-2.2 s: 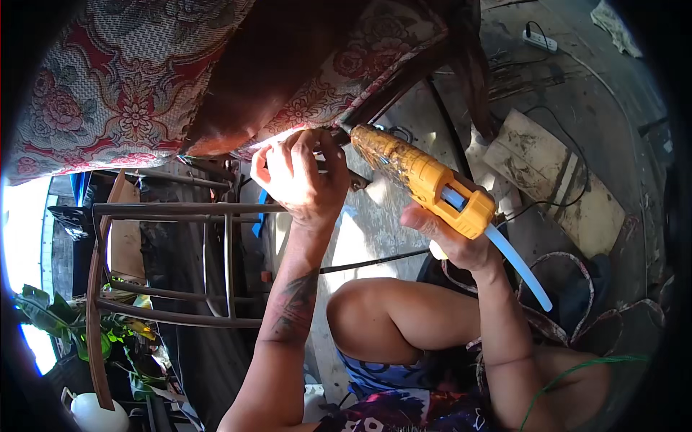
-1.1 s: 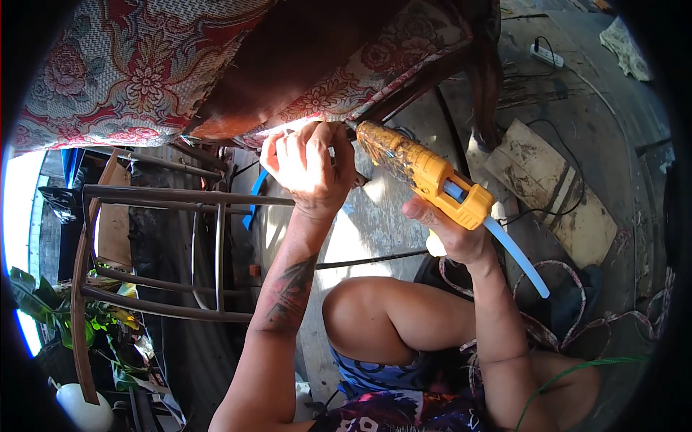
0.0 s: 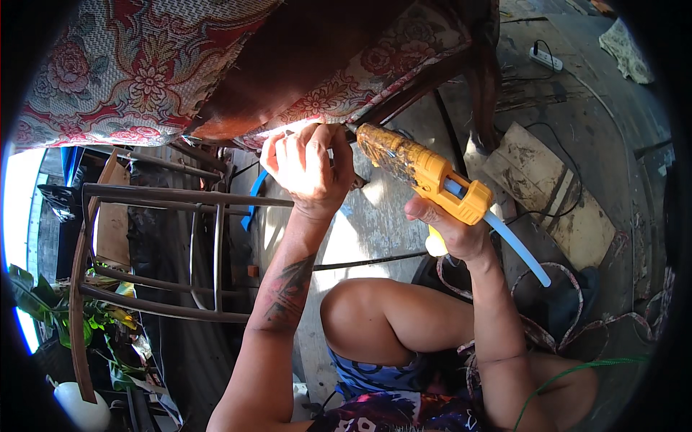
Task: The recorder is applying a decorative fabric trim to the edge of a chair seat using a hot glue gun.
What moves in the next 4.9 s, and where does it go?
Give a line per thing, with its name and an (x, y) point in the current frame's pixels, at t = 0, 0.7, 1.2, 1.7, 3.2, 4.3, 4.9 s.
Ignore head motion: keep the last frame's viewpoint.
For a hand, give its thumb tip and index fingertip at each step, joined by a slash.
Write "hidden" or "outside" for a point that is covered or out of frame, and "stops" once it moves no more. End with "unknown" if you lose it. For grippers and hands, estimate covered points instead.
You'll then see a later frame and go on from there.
yellow hot glue gun: (426, 173) (427, 172) (425, 177) (413, 189) (461, 187) (431, 175) (422, 179)
left hand: (333, 132)/(331, 124) (334, 132)/(332, 123) (333, 132)/(330, 123) (328, 138)/(330, 125) (337, 129)/(336, 125) (291, 158)/(282, 153) (323, 147)/(314, 143)
right hand: (405, 211)/(410, 195) (408, 210)/(411, 198) (400, 214)/(414, 200) (386, 229)/(405, 175) (434, 222)/(442, 209) (441, 183)/(439, 149) (365, 128)/(374, 108)

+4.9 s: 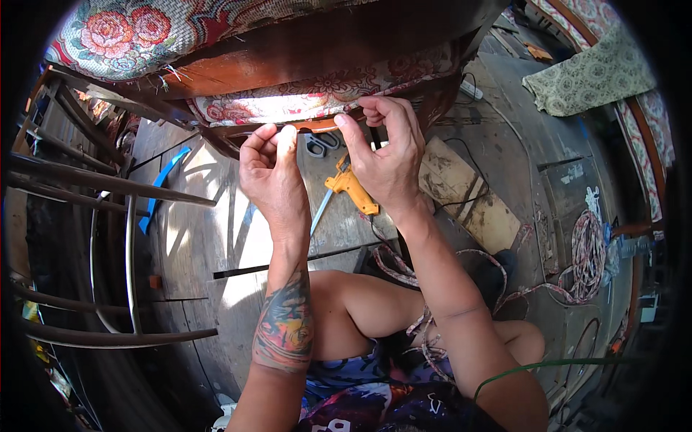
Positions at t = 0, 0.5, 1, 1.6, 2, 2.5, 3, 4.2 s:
small flat wooden stick: hidden hidden hidden hidden hidden hidden (514, 213) (426, 139)
tuft of frayed fabric threads: (527, 234) (527, 234) (527, 234) (527, 234) (527, 234) (532, 237) (500, 212) (435, 252)
left hand: (290, 132)/(275, 127) (261, 139)/(256, 134) (193, 159)/(210, 149) (169, 164)/(207, 162) (168, 155)/(209, 152) (212, 141)/(245, 144) (469, 227)/(495, 192) (367, 150)/(368, 144)
right hand: (348, 119)/(366, 103) (378, 118)/(382, 108) (520, 198)/(512, 194) (487, 216)/(484, 213) (480, 208)/(475, 206) (527, 243)/(527, 245) (520, 227)/(517, 217) (418, 147)/(409, 140)

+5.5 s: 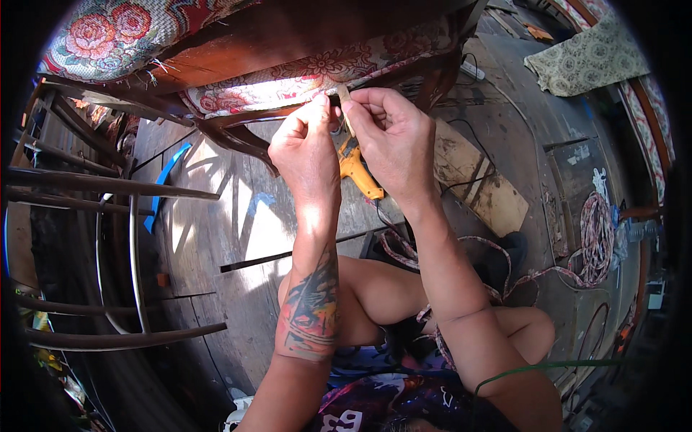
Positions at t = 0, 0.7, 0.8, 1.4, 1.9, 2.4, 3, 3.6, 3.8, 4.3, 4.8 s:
right hand: (353, 104)/(355, 98) (356, 102)/(358, 97) (357, 104)/(359, 99) (361, 102)/(364, 97) (362, 101)/(363, 96) (355, 102)/(360, 96) (350, 100)/(352, 98) (358, 99)/(359, 98) (357, 99)/(358, 98) (371, 104)/(369, 96) (370, 101)/(369, 92)

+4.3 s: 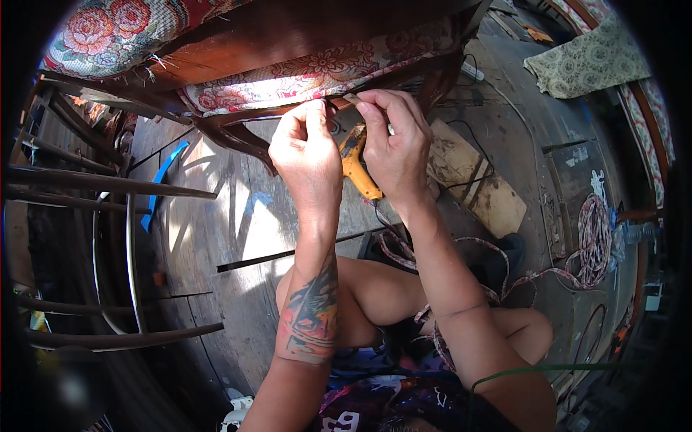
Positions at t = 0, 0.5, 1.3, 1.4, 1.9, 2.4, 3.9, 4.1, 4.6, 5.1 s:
small flat wooden stick: (353, 99) (351, 95) (438, 134) (472, 154) (542, 212) hidden hidden hidden hidden hidden
short floral fabric trim strip: hidden hidden hidden hidden hidden hidden hidden hidden (420, 305) (410, 288)
left hand: (317, 106)/(328, 107) (316, 106)/(328, 108) (332, 109)/(344, 120) (346, 109)/(355, 124) (363, 136)/(375, 144) (345, 117)/(356, 125) (391, 204)/(388, 198) (403, 238)/(399, 235) (430, 308)/(420, 294) (423, 309)/(412, 302)
right hand: (369, 104)/(367, 97) (368, 102)/(367, 92) (445, 143)/(445, 137) (474, 162)/(473, 158) (537, 219)/(536, 220) (498, 188)/(497, 190) (532, 272)/(531, 267) (552, 276)/(550, 271) (492, 311)/(491, 309) (503, 333)/(496, 330)

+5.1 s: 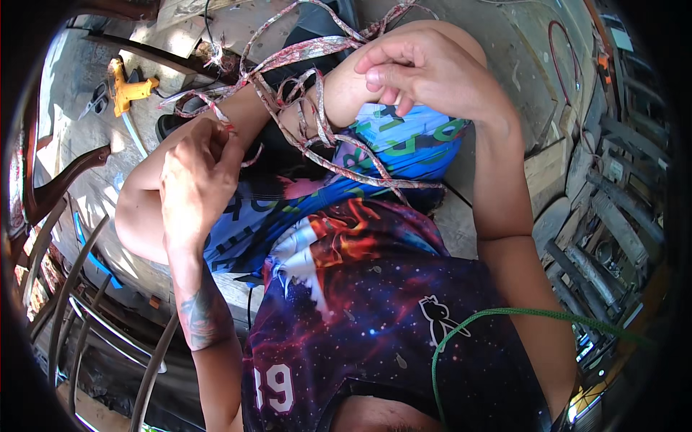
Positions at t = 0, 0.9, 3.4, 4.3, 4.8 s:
long floral fabric trim cord: (255, 76) (295, 134) (293, 103) (321, 41) (274, 24)
short floral fabric trim strip: (225, 124) (145, 293) (163, 226) stops
left hand: (226, 138)/(216, 140) (84, 365)/(85, 358) (291, 136)/(314, 119) (281, 89)/(316, 88) (290, 134)/(293, 83)
right hand: (366, 76)/(361, 80) (302, 163)/(325, 143) outside (358, 34)/(333, 27) unknown

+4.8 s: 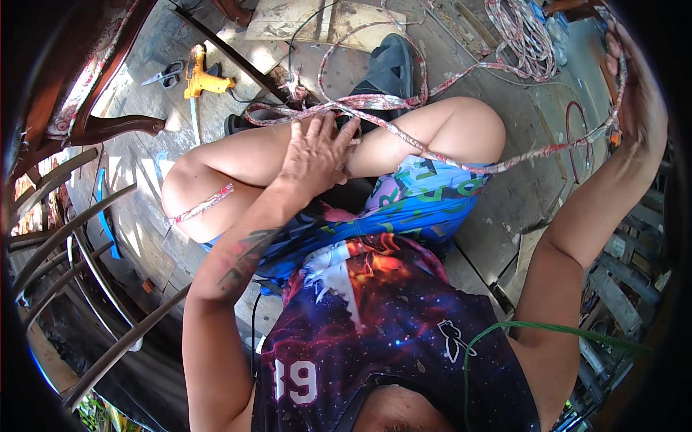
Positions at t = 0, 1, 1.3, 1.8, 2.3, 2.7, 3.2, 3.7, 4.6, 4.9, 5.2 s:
grey-handled scissors: (164, 76) (164, 76) (164, 76) (164, 76) (164, 76) (164, 76) (164, 76) (171, 68) (306, 71) (302, 87) (301, 88)
long floral fabric trim cord: (362, 66) (292, 23) (209, 71) (234, 54) (259, 33) (351, 64) (164, 79) (165, 61) (236, 48) (256, 56) (254, 63)
left hand: (340, 163)/(356, 120) (185, 33)/(240, 20) (168, 27)/outside (234, 42)/(245, 23) (258, 42)/(270, 31) (323, 67)/(327, 50) (162, 79)/(168, 67) (163, 67)/(168, 61) (230, 46)/(238, 45) (249, 58)/(255, 59) (249, 61)/(253, 63)

